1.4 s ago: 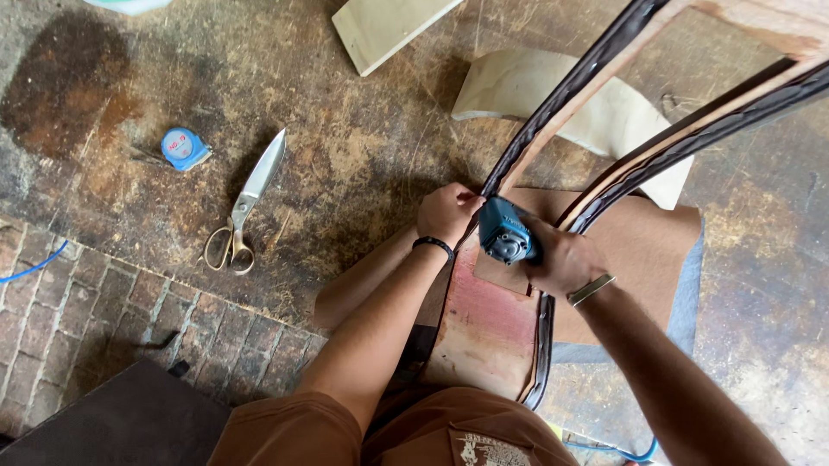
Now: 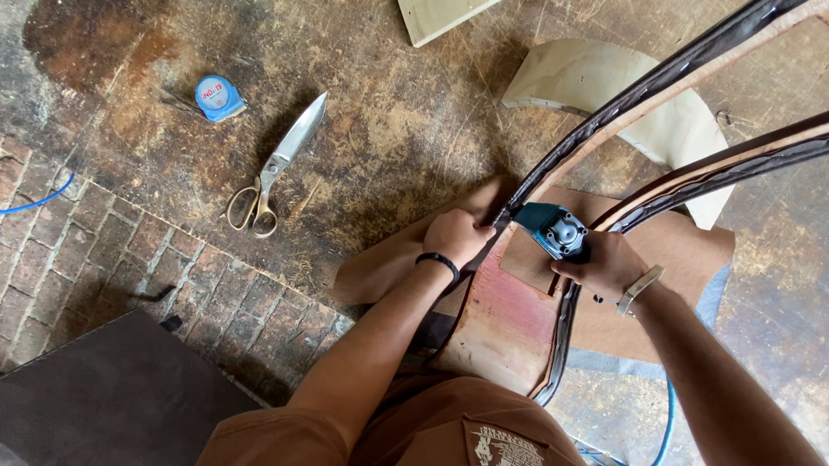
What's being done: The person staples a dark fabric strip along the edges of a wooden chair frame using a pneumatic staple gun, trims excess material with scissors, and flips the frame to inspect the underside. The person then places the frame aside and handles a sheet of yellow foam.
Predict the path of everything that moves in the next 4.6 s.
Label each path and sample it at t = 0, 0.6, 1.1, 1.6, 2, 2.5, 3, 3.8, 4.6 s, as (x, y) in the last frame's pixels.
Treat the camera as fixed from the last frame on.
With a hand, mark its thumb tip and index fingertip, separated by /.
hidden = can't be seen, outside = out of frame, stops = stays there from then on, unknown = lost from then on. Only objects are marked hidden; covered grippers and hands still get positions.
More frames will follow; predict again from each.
blue pneumatic staple gun: (554, 232) (555, 241) (550, 239) (545, 247) (538, 254) (532, 262) (532, 274) (517, 281) (540, 351)
curved wooden chair frame: (512, 308) (512, 308) (512, 308) (512, 308) (512, 308) (512, 308) (512, 308) (512, 308) (507, 283)
dark fabric strip: (505, 215) (502, 230) (496, 240) (492, 253) (480, 264) (471, 275) (464, 279) (461, 282) (460, 290)
left hand: (492, 233)/(477, 242) (491, 244)/(483, 248) (490, 252)/(479, 254) (485, 264)/(464, 262) (473, 284)/(455, 287) (469, 290)/(458, 292) (457, 305)/(448, 307) (458, 313)/(437, 311) (453, 320)/(446, 315)
right hand: (556, 268)/(577, 269) (559, 278)/(576, 282) (553, 280)/(552, 269) (552, 288)/(541, 272) (542, 294)/(543, 287) (540, 301)/(532, 293) (542, 320)/(531, 303) (524, 331)/(520, 323) (527, 396)/(544, 407)

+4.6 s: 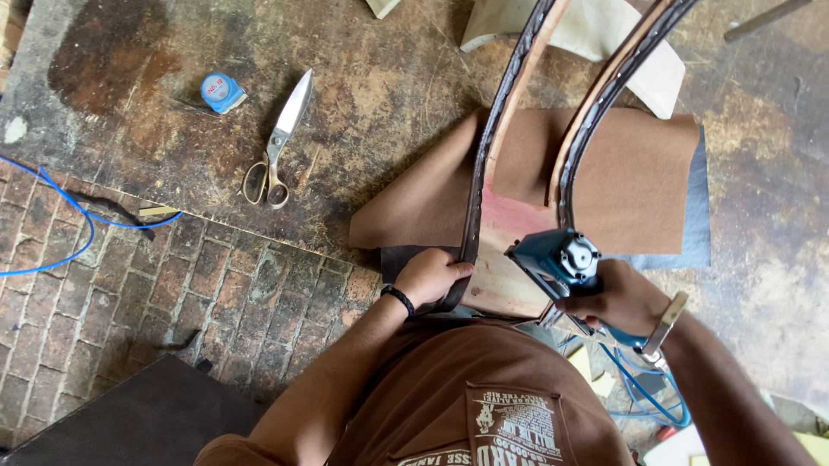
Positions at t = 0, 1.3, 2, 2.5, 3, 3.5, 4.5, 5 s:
blue pneumatic staple gun: (560, 263) (492, 356) (499, 344) (534, 292) (547, 254) (631, 226) (621, 274) (621, 274)
curved wooden chair frame: (512, 223) (531, 239) (531, 234) (531, 224) (519, 215) (521, 230) (520, 242) (521, 266)
dark fabric strip: (470, 239) (471, 287) (472, 283) (477, 262) (474, 266) (466, 265) (468, 286) (481, 304)
left hand: (471, 268)/(463, 269) (465, 309)/(460, 295) (474, 310)/(470, 293) (476, 303)/(472, 287) (474, 304)/(469, 286) (466, 300)/(460, 283) (457, 306)/(441, 293) (466, 316)/(459, 299)
right hand: (559, 307)/(578, 313) (518, 382)/(503, 334) (519, 373)/(512, 331) (546, 335)/(552, 311) (549, 301)/(574, 307) (607, 265)/(626, 273) (532, 306)/(547, 280) (541, 313)/(541, 296)

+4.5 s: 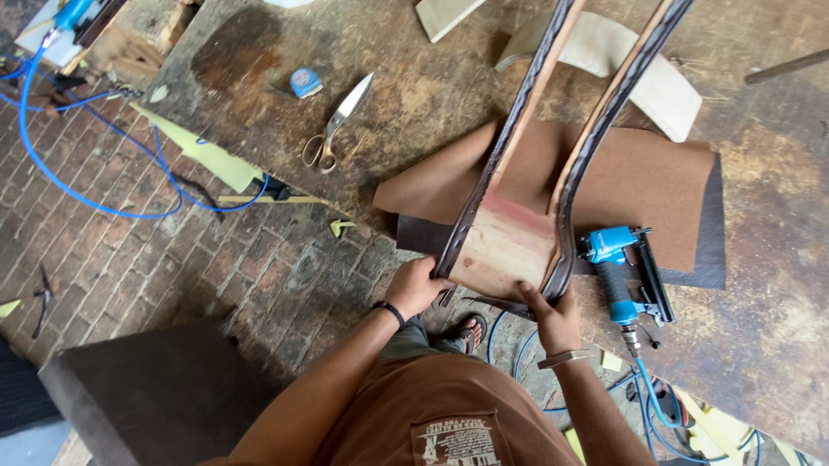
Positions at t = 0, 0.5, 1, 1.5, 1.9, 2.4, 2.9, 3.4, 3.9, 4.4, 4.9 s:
large metal scissors: (334, 126) (334, 126) (334, 126) (335, 121) (357, 171) (434, 246) (469, 308) (440, 397) (438, 336) (439, 331) (470, 335)
curved wooden chair frame: (514, 227) (511, 241) (490, 232) (491, 230) (480, 226) (489, 252) (474, 240) (487, 240) stops
dark fabric strip: (456, 241) (456, 231) (428, 224) stops
left hand: (455, 283)/(443, 271) (454, 271)/(452, 265) (360, 163)/(358, 144) (330, 144)/(320, 128) (359, 208)/(355, 203) (447, 274)/(448, 270) (460, 278)/(471, 270) (446, 295)/(442, 290) (442, 301)/(434, 298) (442, 291)/(431, 294) (406, 265)/(405, 256)
right hand: (524, 287)/(543, 272) (532, 294)/(537, 286) (542, 283)/(554, 277) (537, 276)/(560, 273) (522, 260)/(547, 256) (435, 326)/(440, 308) (421, 361)/(436, 354) (403, 444)/(414, 444) (391, 374)/(409, 368) (400, 368)/(409, 383) (426, 368)/(434, 372)

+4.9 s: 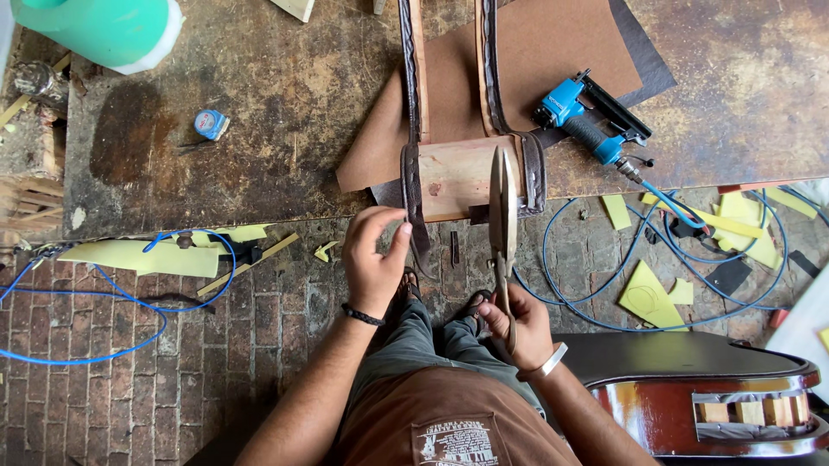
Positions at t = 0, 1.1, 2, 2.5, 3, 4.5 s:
large metal scissors: (503, 246) (526, 113) (497, 60) stops
curved wooden chair frame: (464, 158) (468, 155) (471, 129) stops
dark fabric strip: (412, 194) (420, 212) (433, 185) (432, 180) stops
left hand: (409, 226)/(403, 220) (425, 243)/(405, 222) (436, 213)/(431, 210) (439, 218)/(434, 203) (442, 213)/(436, 202) (445, 208)/(434, 201)
right hand: (482, 311)/(491, 311) (529, 170)/(535, 168) (439, 230)/(445, 231) (443, 227)/(451, 221) (464, 213)/(473, 210) (455, 216)/(466, 199)

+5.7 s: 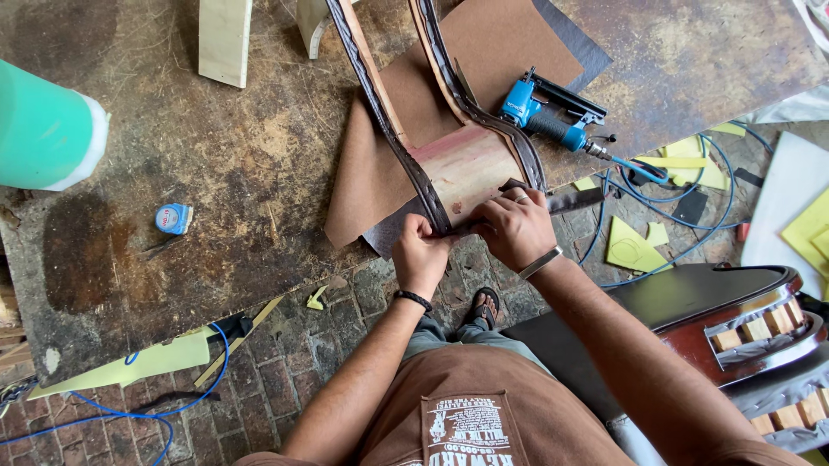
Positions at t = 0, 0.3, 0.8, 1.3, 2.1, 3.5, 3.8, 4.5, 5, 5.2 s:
blue pneumatic staple gun: (548, 111) (548, 111) (537, 111) (577, 105) (494, 267) (513, 272) (496, 270) (495, 271) (533, 261) (588, 235)
dark fabric strip: (440, 220) (443, 220) (509, 231) (500, 222) (493, 214) (493, 209) (493, 212) stops
left hand: (451, 234)/(434, 235) (455, 241)/(449, 241) (455, 247)/(458, 243) (450, 238)/(451, 224) (447, 235)/(445, 218) (447, 241)/(412, 181) (446, 238)/(400, 192) (448, 239)/(405, 200) (444, 241)/(425, 206) (445, 239)/(424, 206)
right hand: (475, 229)/(479, 218) (475, 233)/(479, 213) (550, 132)/(559, 113) (563, 131)/(589, 112) (480, 300)/(483, 291) (493, 303)/(498, 291) (479, 302)/(485, 292) (479, 301)/(488, 296) (514, 289)/(518, 279) (562, 257)/(564, 250)

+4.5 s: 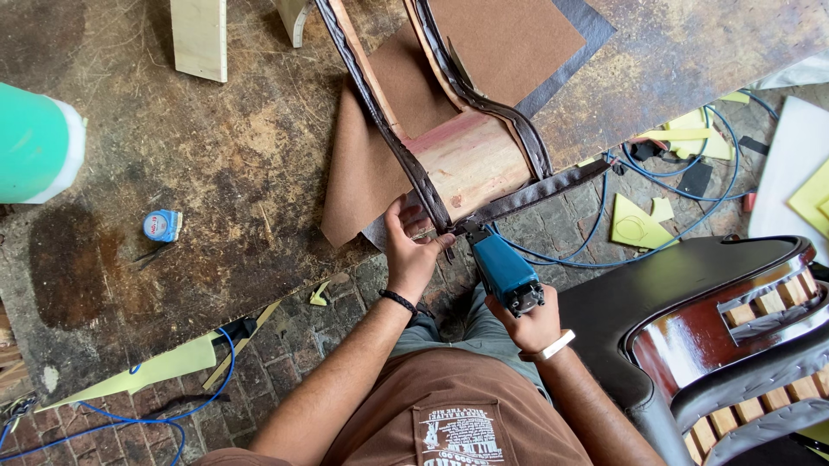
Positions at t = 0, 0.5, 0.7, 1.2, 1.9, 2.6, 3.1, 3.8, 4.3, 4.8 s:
blue pneumatic staple gun: (504, 271) (544, 260) (601, 231) (578, 94) stops
large metal scissors: hidden hidden hidden hidden hidden hidden hidden (462, 115) (500, 162) (552, 308)
curved wooden chair frame: (456, 140) (456, 140) (456, 140) (456, 140) (456, 140) (445, 164) (459, 155) stops
dark fabric strip: (499, 207) (498, 211) (498, 211) (498, 221) (504, 224) (483, 230) (503, 222) (509, 216) (511, 208) (528, 206)
left hand: (453, 238)/(405, 198) (449, 240)/(426, 202) (450, 238)/(426, 203) (445, 248)/(416, 222) (449, 251)/(425, 230) (411, 254)/(400, 228) (488, 253)/(481, 230) (487, 241)/(480, 232) (489, 233)/(480, 229) (499, 229)/(492, 229)
right hand: (488, 301)/(497, 295) (525, 289)/(528, 277) (573, 254)/(576, 246) (578, 124)/(589, 90) (594, 143)/(595, 128) (518, 237)/(529, 203) (517, 243)/(529, 203) (482, 164)/(481, 154) (517, 191)/(517, 198) (548, 373)/(562, 365)

